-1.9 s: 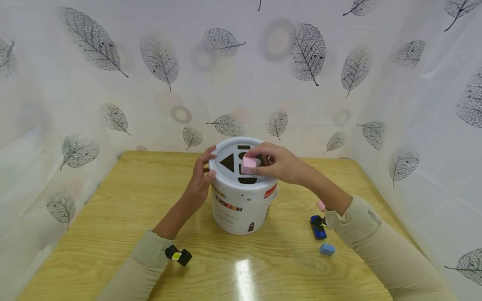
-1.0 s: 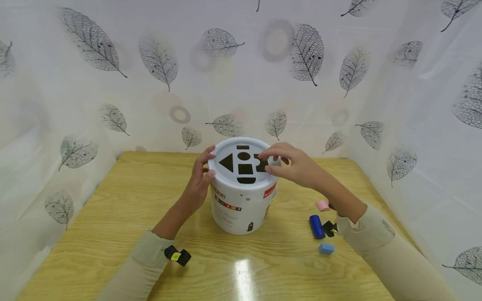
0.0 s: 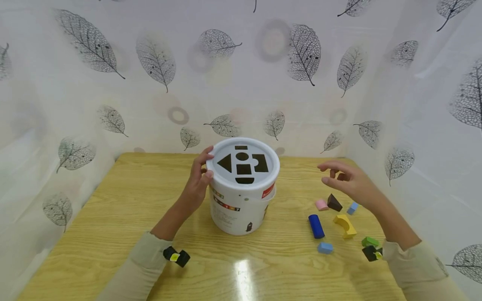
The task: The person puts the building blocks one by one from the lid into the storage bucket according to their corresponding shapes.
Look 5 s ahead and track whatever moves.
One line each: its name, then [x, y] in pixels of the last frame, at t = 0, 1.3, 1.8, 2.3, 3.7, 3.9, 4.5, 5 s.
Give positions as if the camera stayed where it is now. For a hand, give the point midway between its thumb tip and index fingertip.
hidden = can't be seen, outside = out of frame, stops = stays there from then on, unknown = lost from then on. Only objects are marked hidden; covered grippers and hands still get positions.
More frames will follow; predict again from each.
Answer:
dark brown triangular block: [334, 202] [334, 202] [334, 203] [334, 202] [334, 200] [335, 195] [328, 187] [317, 181]
right hand: [321, 175] [339, 196] [336, 199] [335, 201] [336, 198] [338, 194] [330, 186] [319, 180]

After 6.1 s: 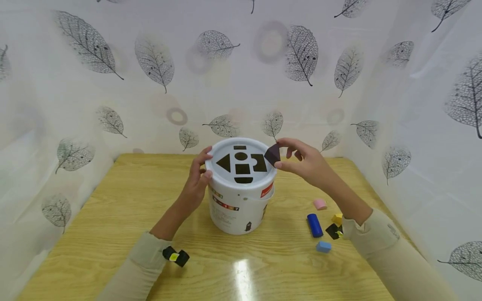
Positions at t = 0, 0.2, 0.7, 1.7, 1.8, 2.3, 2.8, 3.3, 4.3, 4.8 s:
dark brown triangular block: [273, 155] [262, 152] [243, 153] [225, 158] [225, 158] [226, 160] hidden hidden hidden hidden
right hand: [276, 153] [267, 151] [246, 152] [225, 160] [225, 160] [228, 161] [258, 148] [296, 156] [319, 193] [320, 198]

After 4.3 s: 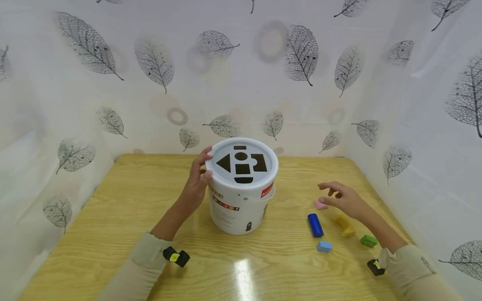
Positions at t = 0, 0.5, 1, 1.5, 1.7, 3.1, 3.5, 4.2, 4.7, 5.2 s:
pink half-round block: [320, 204] [320, 204] [320, 203] [320, 203] [321, 203] [320, 203] [318, 199] [308, 176] [292, 164] [266, 160]
right hand: [319, 192] [320, 198] [320, 202] [320, 203] [320, 203] [321, 201] [321, 199] [311, 177] [295, 165] [270, 160]

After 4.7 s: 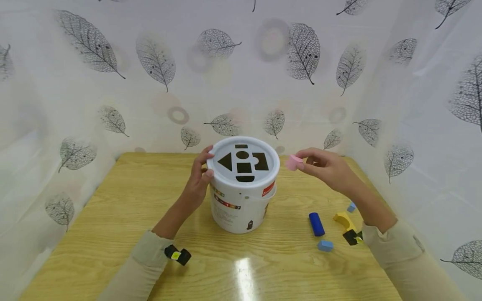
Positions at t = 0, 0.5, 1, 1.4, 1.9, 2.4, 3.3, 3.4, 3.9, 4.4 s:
pink half-round block: [294, 163] [268, 158] [248, 168] [244, 175] [244, 175] hidden hidden hidden hidden hidden
right hand: [297, 164] [272, 159] [251, 168] [247, 176] [248, 177] [249, 174] [308, 184] [311, 189] [317, 212] [319, 219]

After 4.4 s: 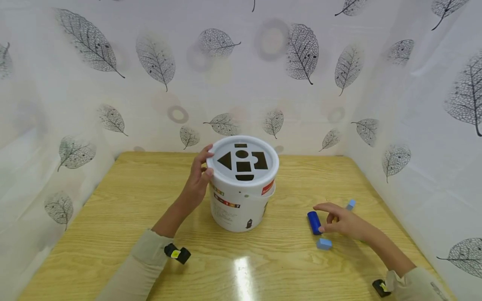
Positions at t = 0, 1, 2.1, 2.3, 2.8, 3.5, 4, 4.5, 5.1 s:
dark blue cylinder block: [314, 222] [313, 223] [314, 212] [314, 210] [312, 210] [309, 190] [298, 162] [262, 145] [244, 144]
right hand: [318, 218] [314, 217] [313, 204] [313, 205] [313, 207] [313, 185] [303, 156] [267, 138] [246, 137]

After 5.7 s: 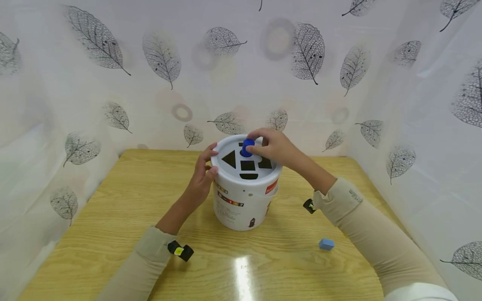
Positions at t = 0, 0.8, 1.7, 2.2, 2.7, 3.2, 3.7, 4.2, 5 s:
right hand: [247, 144] [250, 145] [288, 165] [312, 185] [325, 203] [328, 228] [329, 241] stops

